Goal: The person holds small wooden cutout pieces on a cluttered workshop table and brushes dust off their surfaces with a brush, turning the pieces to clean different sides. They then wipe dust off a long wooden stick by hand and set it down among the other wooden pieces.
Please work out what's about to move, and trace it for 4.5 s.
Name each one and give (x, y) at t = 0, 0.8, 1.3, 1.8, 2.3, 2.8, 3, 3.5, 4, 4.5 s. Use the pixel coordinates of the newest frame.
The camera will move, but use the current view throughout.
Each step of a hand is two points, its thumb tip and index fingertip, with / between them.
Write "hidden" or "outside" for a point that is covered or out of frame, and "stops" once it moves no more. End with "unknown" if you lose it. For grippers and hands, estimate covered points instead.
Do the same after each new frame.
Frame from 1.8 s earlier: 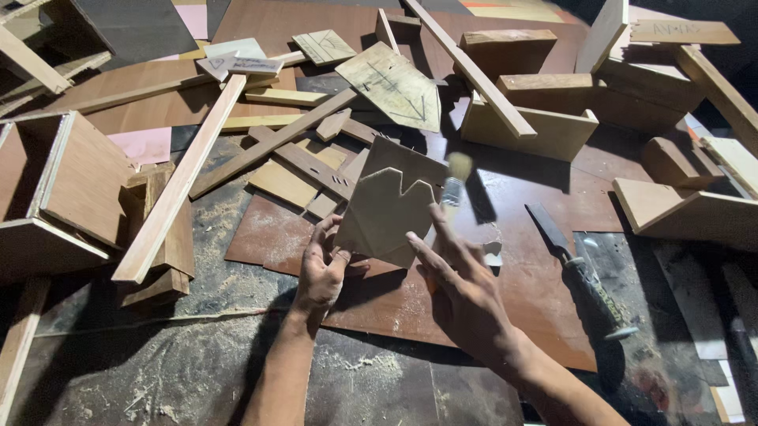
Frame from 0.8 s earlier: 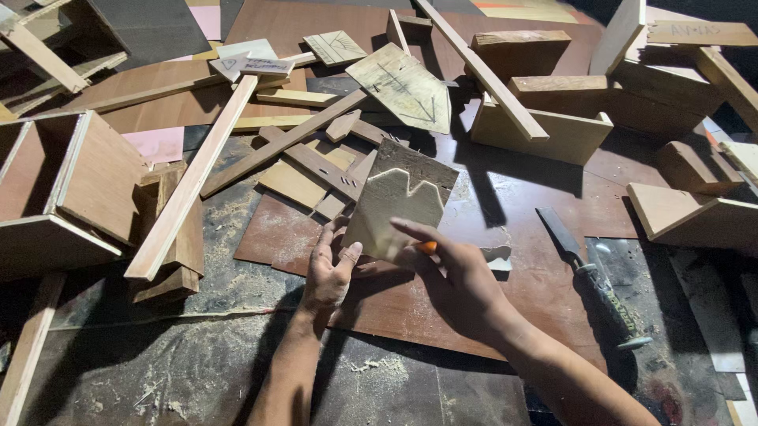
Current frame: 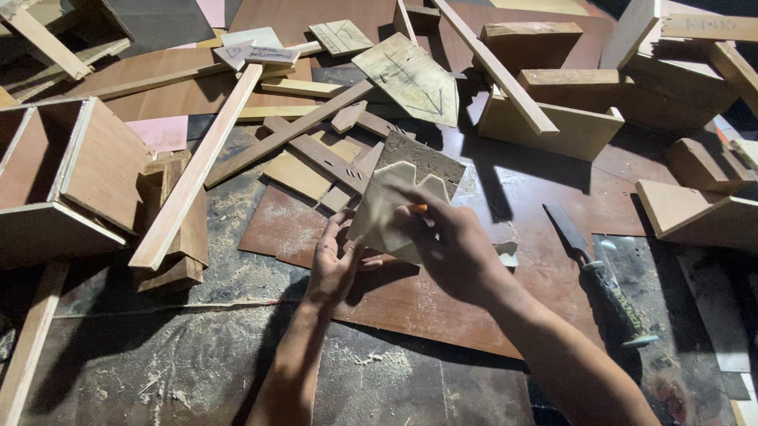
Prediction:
small wooden plaque with cross-shaped cutout: (405, 198) (404, 201) (406, 202) (399, 207) (401, 201) (418, 222) (417, 227) (413, 225) (349, 181) (362, 194)
small brush with orange-tipped handle: (400, 215) (417, 181) (434, 194) (437, 211) (488, 168) (460, 184) (445, 187) (436, 194) (417, 187) (441, 169)
left hand: (370, 233)/(360, 206) (365, 237)/(360, 206) (364, 234)/(361, 211) (365, 235)/(366, 213) (349, 252)/(363, 223) (366, 236)/(351, 214) (369, 235)/(373, 219) (362, 231)/(370, 218) (356, 240)/(361, 239) (354, 247)/(360, 246)
right hand: (397, 231)/(380, 192) (409, 187)/(400, 156) (424, 203)/(412, 174) (434, 215)/(416, 210) (501, 157)/(488, 148) (453, 176)/(441, 162) (441, 189)/(429, 174) (439, 179)/(416, 176) (414, 190)/(396, 172) (440, 166)/(433, 148)

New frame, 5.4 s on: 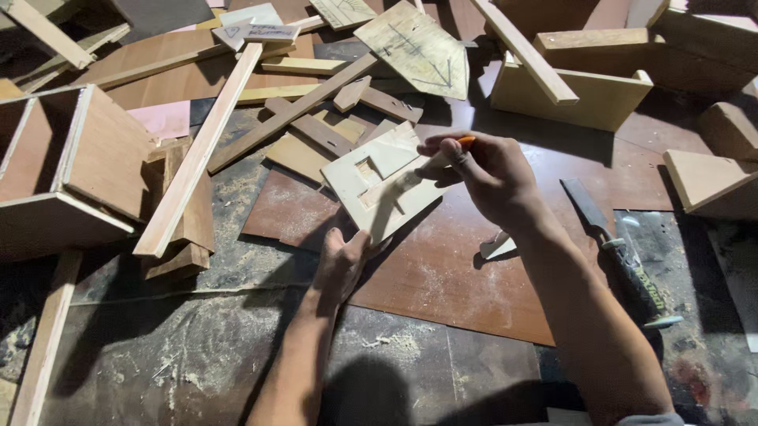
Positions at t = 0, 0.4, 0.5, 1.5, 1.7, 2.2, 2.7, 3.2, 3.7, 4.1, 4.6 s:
small wooden plaque with cross-shaped cutout: (384, 182) (389, 186) (395, 186) (403, 198) (403, 197) (404, 198) (397, 189) stops
small brush with orange-tipped handle: (435, 162) (444, 159) (445, 141) (433, 162) (438, 160) (437, 160) (466, 131) (473, 140) (463, 155) (461, 148) (464, 145)
left hand: (371, 230)/(383, 229) (372, 236)/(384, 232) (372, 238)/(375, 239) (373, 241)/(383, 220) (373, 241)/(381, 226) (373, 243)/(378, 212) (366, 241)/(368, 202) (369, 238)/(375, 197) stops
right hand: (443, 148)/(424, 148) (448, 146)/(430, 144) (448, 147)/(438, 126) (443, 157)/(440, 131) (446, 154)/(444, 123) (432, 163)/(422, 132) (465, 137)/(463, 108) (481, 127)/(476, 103) (477, 130)/(464, 113) (451, 147)/(453, 113) (459, 143)/(459, 112)

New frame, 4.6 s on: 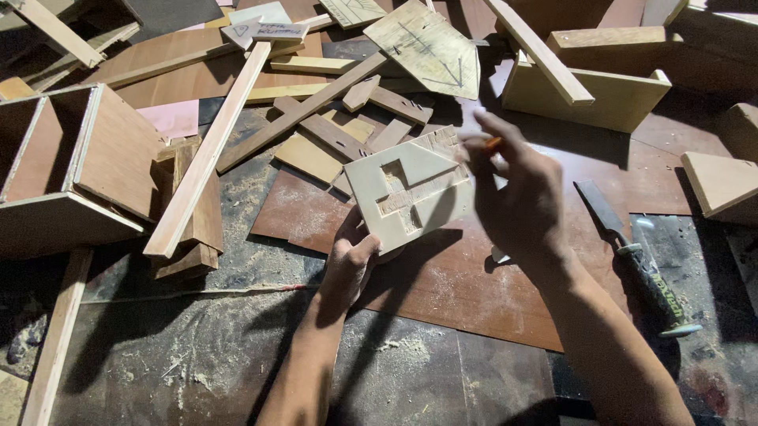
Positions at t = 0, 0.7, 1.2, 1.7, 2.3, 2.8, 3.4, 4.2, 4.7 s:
small brush with orange-tipped handle: (476, 147) (436, 181) (421, 212) (432, 241) (477, 217) (493, 219) (463, 234) (465, 242) (447, 236)
left hand: (378, 237)/(381, 196) (380, 239)/(384, 201) (376, 232)/(382, 229) (370, 235)/(374, 217) (370, 238)/(372, 226) (374, 232)/(369, 233) (373, 236)/(367, 230) (376, 235)/(372, 232) (379, 240)/(380, 241)
right hand: (470, 144)/(471, 112) (427, 184)/(428, 171) (417, 226)/(402, 203) (433, 264)/(429, 240) (482, 218)/(475, 208) (491, 215)/(490, 213) (465, 242)/(458, 229) (480, 232)/(456, 237) (464, 253)/(448, 237)

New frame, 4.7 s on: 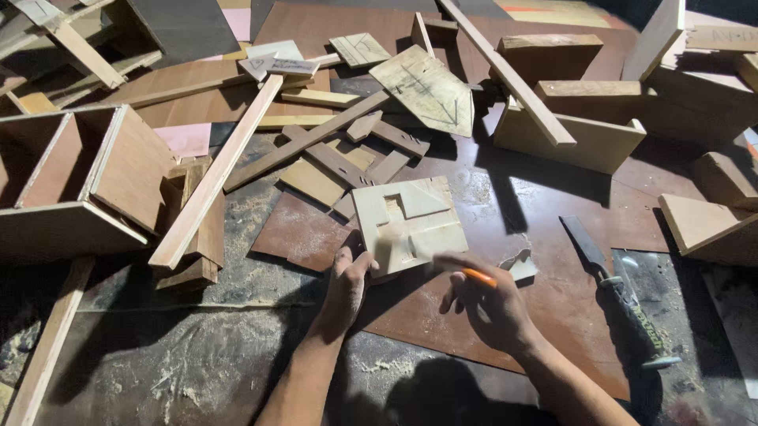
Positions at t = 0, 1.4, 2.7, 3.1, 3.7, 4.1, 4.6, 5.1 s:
small wooden plaque with cross-shaped cutout: (409, 226) (408, 233) (388, 207) (390, 210) (391, 212) (394, 214) stops
small brush with orange-tipped handle: (441, 263) (429, 265) (447, 269) (461, 261) (481, 229) (496, 221) (484, 232) (480, 240)
left hand: (375, 265)/(375, 266) (366, 237)/(379, 229) (370, 258)/(375, 245) stops
right hand: (457, 280)/(441, 264) (445, 285)/(430, 264) (465, 273)/(442, 272) (479, 265)/(460, 253) (492, 261)/(486, 233) (501, 255)/(497, 229) (515, 249)/(494, 234) (509, 240)/(485, 233)

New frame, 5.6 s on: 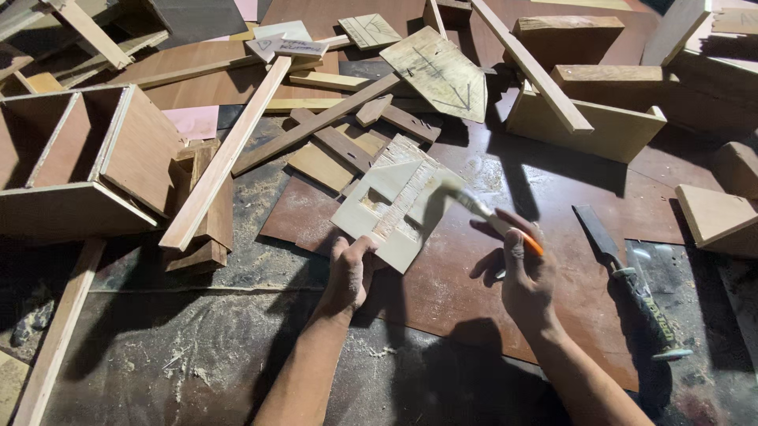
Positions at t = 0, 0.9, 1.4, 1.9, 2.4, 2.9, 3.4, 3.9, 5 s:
small wooden plaque with cross-shaped cutout: (398, 204) (404, 206) (407, 210) (408, 211) (409, 211) (411, 211) (413, 215) (411, 218) (407, 217)
small brush with orange-tipped handle: (493, 219) (476, 233) (469, 233) (473, 227) (456, 238) (464, 226) (461, 232) (473, 234) (491, 211)
left hand: (372, 242)/(376, 232) (381, 245)/(386, 237) (382, 243)/(387, 244) (384, 247)/(391, 249) (382, 255)/(385, 251) (384, 251)/(390, 250) (381, 255)/(388, 249) (380, 244)/(388, 242) (376, 245)/(384, 243)
right hand: (519, 239)/(501, 220) (500, 237)/(474, 225) (503, 233)/(472, 223) (501, 236)/(476, 222) (489, 249)/(462, 235) (488, 252)/(474, 224) (483, 259)/(467, 231) (479, 254)/(470, 228) (502, 241)/(498, 214)

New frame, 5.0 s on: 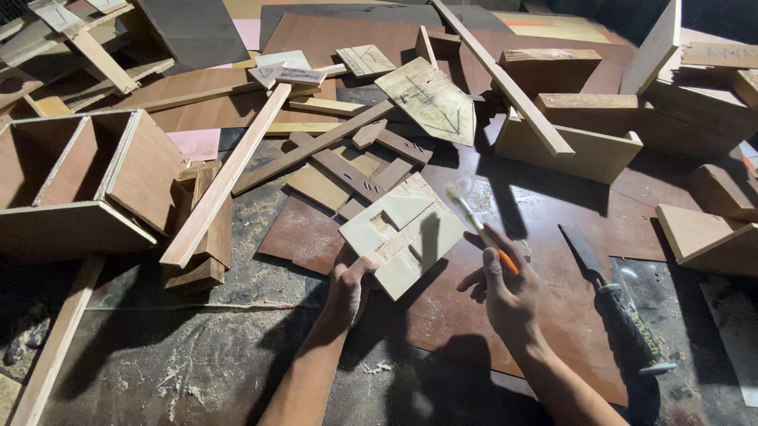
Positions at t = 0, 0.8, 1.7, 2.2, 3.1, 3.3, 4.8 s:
small brush with orange-tipped handle: (482, 230) (458, 260) (451, 262) (462, 253) (482, 243) (473, 268) (438, 269)
right hand: (493, 258)/(489, 232) (476, 274)/(461, 256) (477, 269)/(458, 258) (485, 272)/(469, 252) (493, 258)/(489, 243) (496, 261)/(484, 256) (453, 294)/(445, 261)

